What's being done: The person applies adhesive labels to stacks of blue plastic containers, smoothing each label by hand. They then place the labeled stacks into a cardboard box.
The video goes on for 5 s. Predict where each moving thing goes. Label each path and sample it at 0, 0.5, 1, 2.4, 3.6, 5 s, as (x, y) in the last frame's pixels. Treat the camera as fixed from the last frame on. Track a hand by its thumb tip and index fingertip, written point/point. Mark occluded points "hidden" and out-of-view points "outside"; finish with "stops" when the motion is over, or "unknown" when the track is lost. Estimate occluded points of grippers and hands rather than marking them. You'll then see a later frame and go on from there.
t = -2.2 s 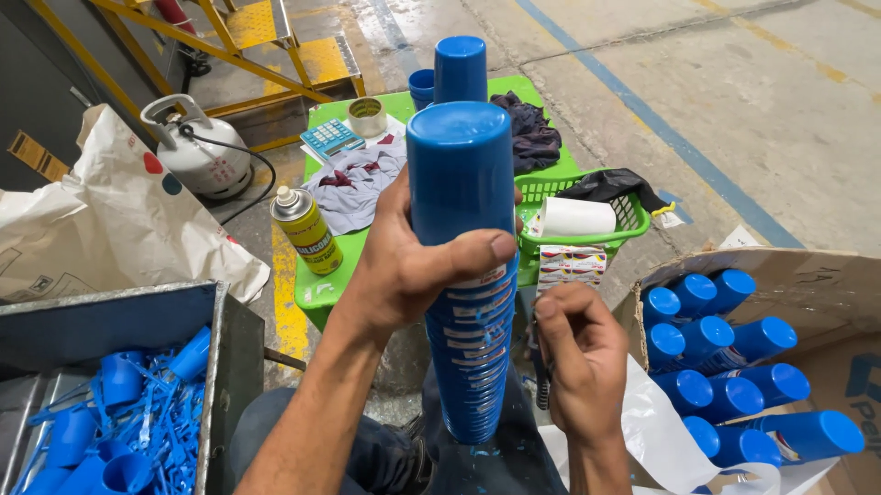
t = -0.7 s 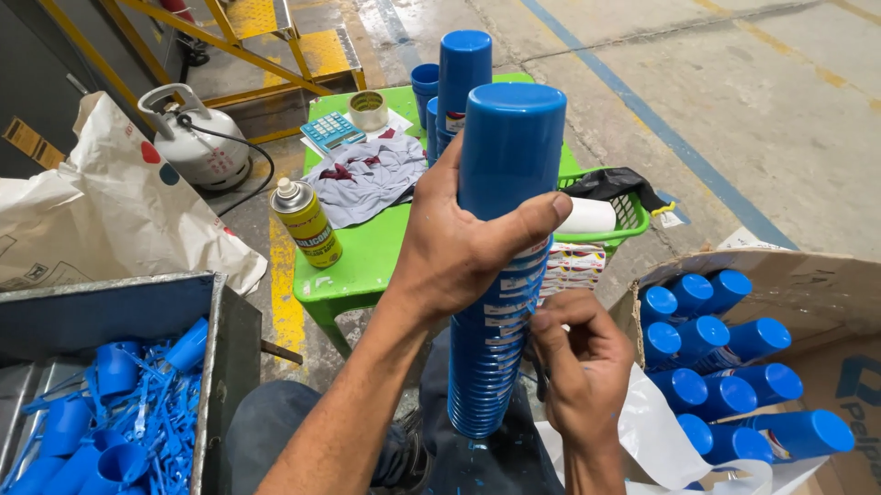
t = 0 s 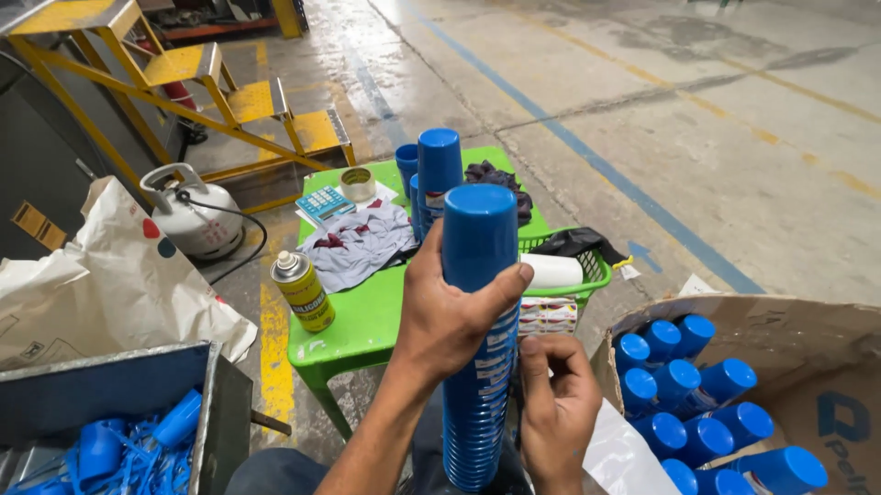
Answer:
stack of labeled blue plastic cups: (479, 344) (443, 327) (428, 307) (442, 299) (435, 303) (410, 309)
left hand: (524, 267)/(494, 246) (468, 243)/(444, 226) (446, 219)/(428, 205) (472, 218)/(452, 217) (446, 215)/(443, 212) (405, 226)/(415, 216)
right hand: (534, 344)/(529, 352) (492, 317)/(492, 331) (474, 294)/(473, 310) (495, 282)/(493, 296) (483, 293)/(485, 306) (471, 289)/(475, 305)

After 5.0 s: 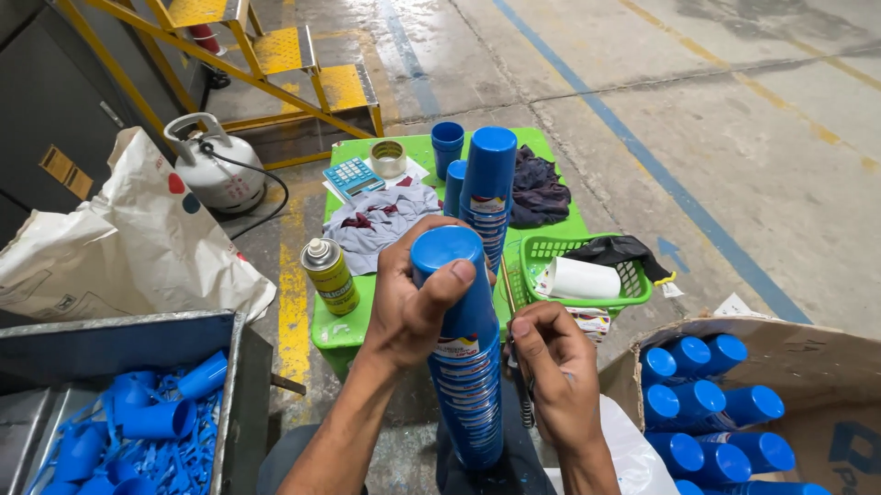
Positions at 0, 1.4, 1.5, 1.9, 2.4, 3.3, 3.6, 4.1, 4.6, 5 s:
stack of labeled blue plastic cups: (464, 355) (485, 347) (486, 347) (478, 346) (475, 344) (481, 336) (478, 334) (461, 343) (463, 339) (476, 329)
metal utility knife: (523, 382) (534, 391) (530, 391) (540, 383) (530, 403) (535, 395) (560, 424) hidden hidden hidden
left hand: (469, 267)/(473, 245) (508, 249)/(491, 236) (508, 246)/(493, 234) (492, 245)/(481, 236) (493, 247)/(481, 239) (489, 225)/(473, 223) (470, 224)/(461, 224) (426, 249)/(446, 237) (430, 233)/(438, 243) (455, 217)/(450, 220)
right hand: (520, 320)/(521, 336) (539, 323)/(536, 338) (531, 324)/(535, 339) (542, 326)/(544, 338) (521, 330)/(526, 349) (542, 341)/(533, 349) (572, 383)/(565, 387) (516, 406)/(511, 407) (503, 408)/(509, 411) (520, 393)/(524, 403)

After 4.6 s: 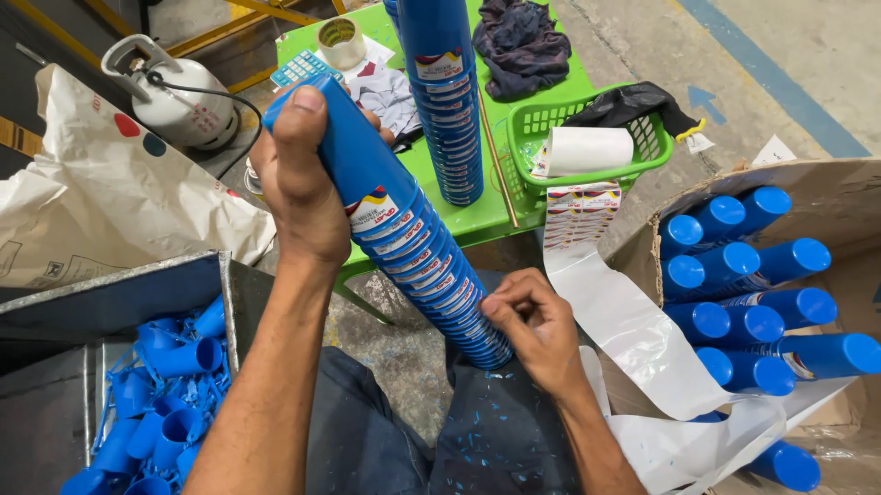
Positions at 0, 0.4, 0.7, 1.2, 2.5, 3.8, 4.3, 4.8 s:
stack of labeled blue plastic cups: (399, 237) (418, 222) (428, 210) (426, 206) (433, 224) (582, 239) (578, 244) (592, 251)
left hand: (311, 97)/(345, 116) (343, 67)/(358, 80) (370, 48)/(377, 89) (380, 39)/(382, 82) (450, 173)/(413, 143) (525, 272)/(546, 216) (513, 277)/(516, 272) (453, 262)/(443, 223)
right hand: (487, 304)/(494, 306) (502, 286)/(509, 295) (499, 286)/(504, 293) (479, 294)/(485, 296) (566, 331)/(567, 330) (613, 266)/(620, 169) (603, 270)/(596, 166) (621, 276)/(620, 175)

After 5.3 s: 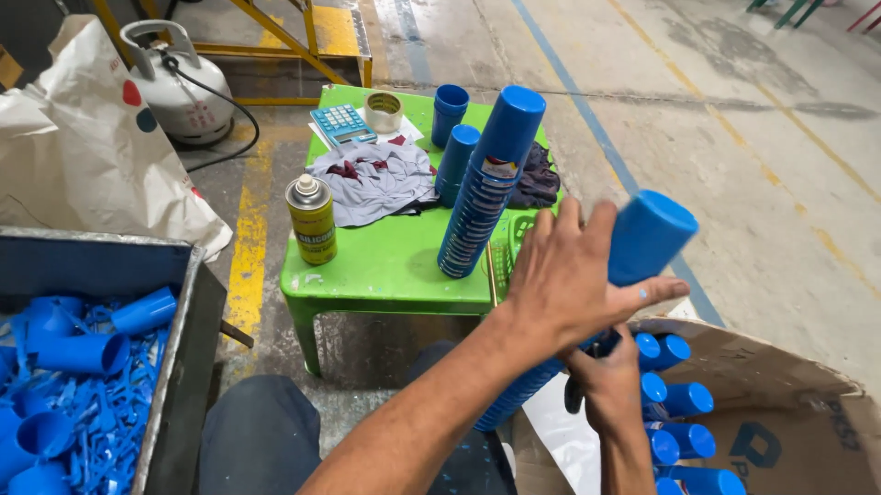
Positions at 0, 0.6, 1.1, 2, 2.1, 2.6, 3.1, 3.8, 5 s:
stack of labeled blue plastic cups: (585, 316) (615, 352) (625, 377) (656, 392) (660, 395) (622, 405) (535, 323) (566, 317) (573, 327)
metal utility knife: (578, 382) (602, 409) (609, 428) (582, 448) (585, 451) (553, 448) (529, 446) (552, 394) (563, 395)
left hand: (683, 290)/(608, 216) (428, 293)/(473, 301) (487, 446)/(463, 385) (543, 459)/(508, 390) (543, 461)/(512, 386) (734, 408)/(766, 266) (623, 233)/(597, 181) (661, 233)/(631, 195) (683, 238)/(649, 200)
right hand: (554, 339)/(576, 320) (604, 358)/(608, 339) (620, 387)/(625, 363) (639, 430)/(620, 360) (639, 434)/(618, 361) (584, 364)/(582, 361) (550, 409)/(539, 402) (580, 350)/(585, 339) (593, 352)/(591, 357)

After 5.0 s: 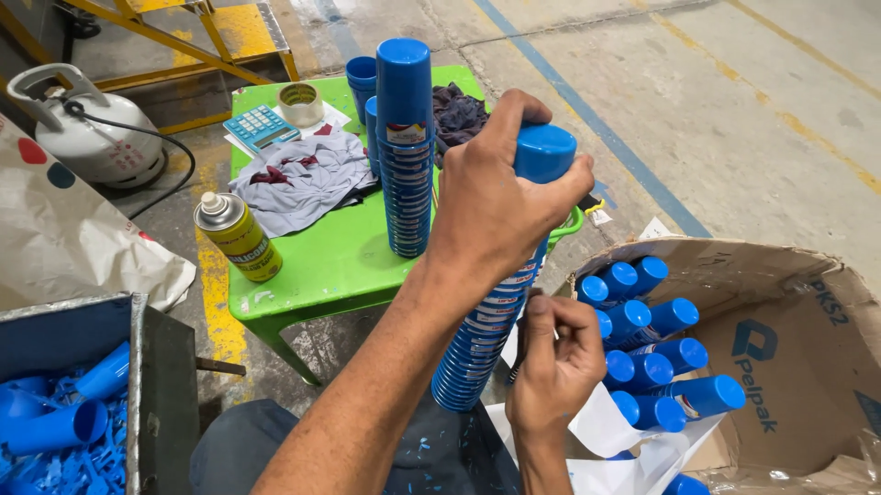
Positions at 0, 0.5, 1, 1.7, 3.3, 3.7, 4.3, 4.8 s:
stack of labeled blue plastic cups: (498, 286) (503, 287) (501, 291) (508, 279) hidden hidden (209, 402) (226, 441)
metal utility knife: (519, 355) hidden hidden hidden hidden hidden (331, 236) (331, 236)

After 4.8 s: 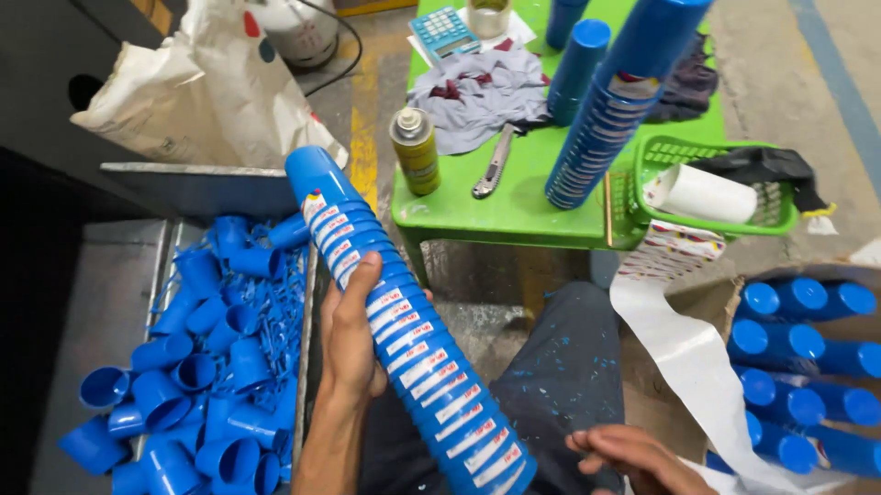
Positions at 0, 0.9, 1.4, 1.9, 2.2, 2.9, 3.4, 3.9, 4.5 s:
stack of labeled blue plastic cups: (406, 334) (408, 316) (406, 296) (389, 286) (392, 280) (396, 271) (381, 265) (389, 264) (399, 261)
left hand: (375, 257)/(385, 260) (379, 240)/(403, 241) (390, 235)/(411, 231) (360, 207)/(380, 218) (359, 213)/(380, 215) (379, 219)/(386, 215) (359, 202)/(374, 209) (375, 218)/(382, 214) (394, 227)/(394, 212)
right hand: outside/(588, 442) outside/(526, 463) (506, 475)/(493, 462) (585, 448)/(576, 448) (591, 476)/(573, 447) (532, 462)/(561, 451) (562, 467)/(562, 439) unknown

